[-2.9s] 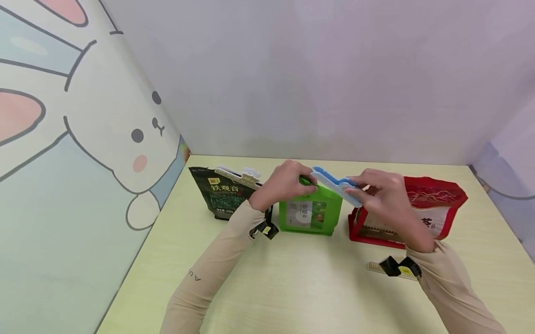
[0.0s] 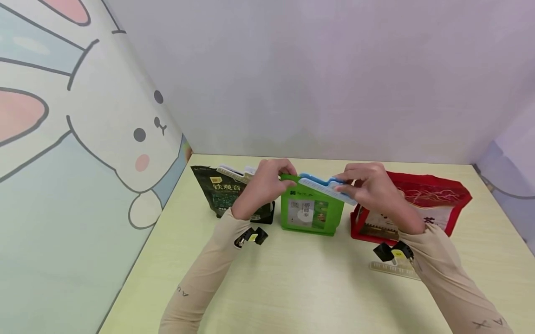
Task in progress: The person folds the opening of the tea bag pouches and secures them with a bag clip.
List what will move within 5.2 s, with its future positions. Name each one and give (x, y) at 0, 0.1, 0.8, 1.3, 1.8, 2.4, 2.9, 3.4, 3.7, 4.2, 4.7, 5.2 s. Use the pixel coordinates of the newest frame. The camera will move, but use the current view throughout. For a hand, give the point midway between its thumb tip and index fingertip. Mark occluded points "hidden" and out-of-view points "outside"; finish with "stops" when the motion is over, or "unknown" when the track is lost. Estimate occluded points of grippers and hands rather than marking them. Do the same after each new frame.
blue and white bag clip: (328, 188) (327, 189) (324, 192) (322, 190) (318, 187) (322, 188) (324, 188) (323, 188) (323, 188) (330, 192) (341, 204) (341, 204)
bright green tea pouch: (311, 208) (311, 208) (310, 212) (310, 209) (309, 208) (311, 208) (312, 209) (311, 209) (311, 209) (319, 218) stops
left hand: (298, 182) (298, 182) (298, 182) (298, 182) (298, 181) (295, 177) (294, 179) (292, 179) (292, 179) (290, 174) (292, 169) (302, 166)
right hand: (338, 187) (336, 186) (332, 186) (332, 188) (331, 185) (333, 184) (333, 184) (334, 184) (333, 183) (337, 184) (345, 186) (362, 187)

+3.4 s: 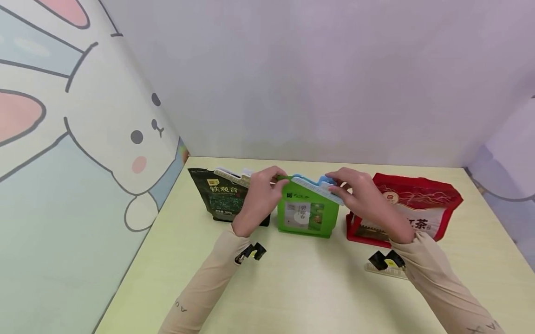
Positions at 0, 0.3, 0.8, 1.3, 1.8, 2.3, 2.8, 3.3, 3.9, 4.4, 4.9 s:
blue and white bag clip: (318, 188) (318, 188) (325, 192) (331, 190) stops
left hand: (289, 181) (288, 181) (287, 176) (288, 171) (298, 168) (312, 167) (331, 165) (353, 164) (376, 166) (393, 169) (408, 171)
right hand: (329, 186) (329, 185) (332, 186) (340, 188) (357, 189) (375, 189) (388, 185) (404, 183) (421, 180) (430, 180) (438, 183)

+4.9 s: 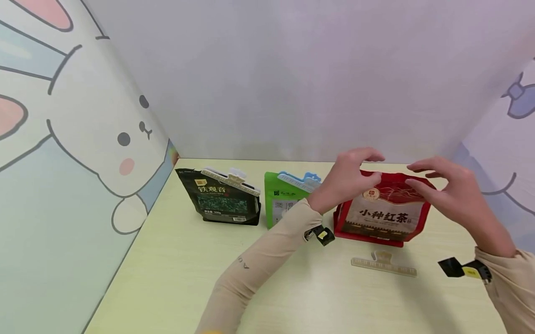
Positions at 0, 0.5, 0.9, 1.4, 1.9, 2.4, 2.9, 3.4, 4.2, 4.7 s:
left hand: (387, 167) (402, 175) (408, 178) (411, 178) (418, 187) stops
right hand: (414, 178) (418, 183) (421, 187) (427, 191) (427, 195) (429, 195) (431, 195) (433, 198) (438, 198) (437, 199)

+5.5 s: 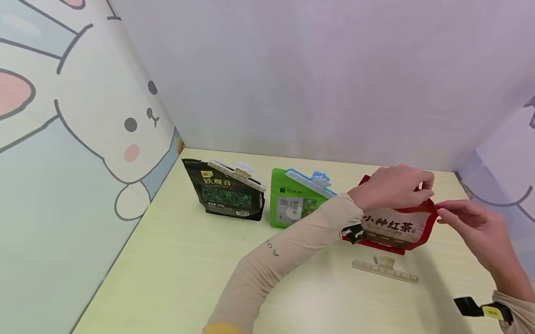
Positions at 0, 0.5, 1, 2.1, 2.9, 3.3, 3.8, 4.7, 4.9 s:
left hand: (435, 197) (432, 198) (430, 200) (425, 200) (423, 202) stops
right hand: (445, 213) (443, 214) (439, 214) (431, 211) (431, 211) (430, 211) (427, 206) (423, 207) (422, 207)

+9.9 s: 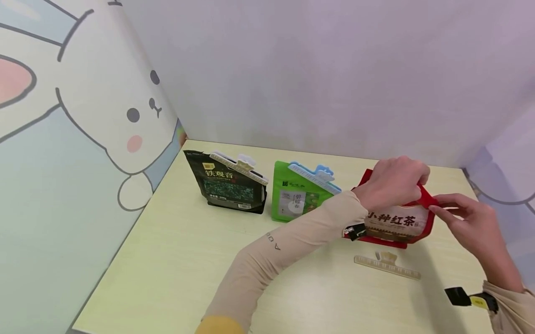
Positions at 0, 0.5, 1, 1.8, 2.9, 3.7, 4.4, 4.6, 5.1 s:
right hand: (438, 205) (438, 202) (442, 203) (442, 215) (423, 232) (404, 243) (395, 254) (392, 257) (386, 261)

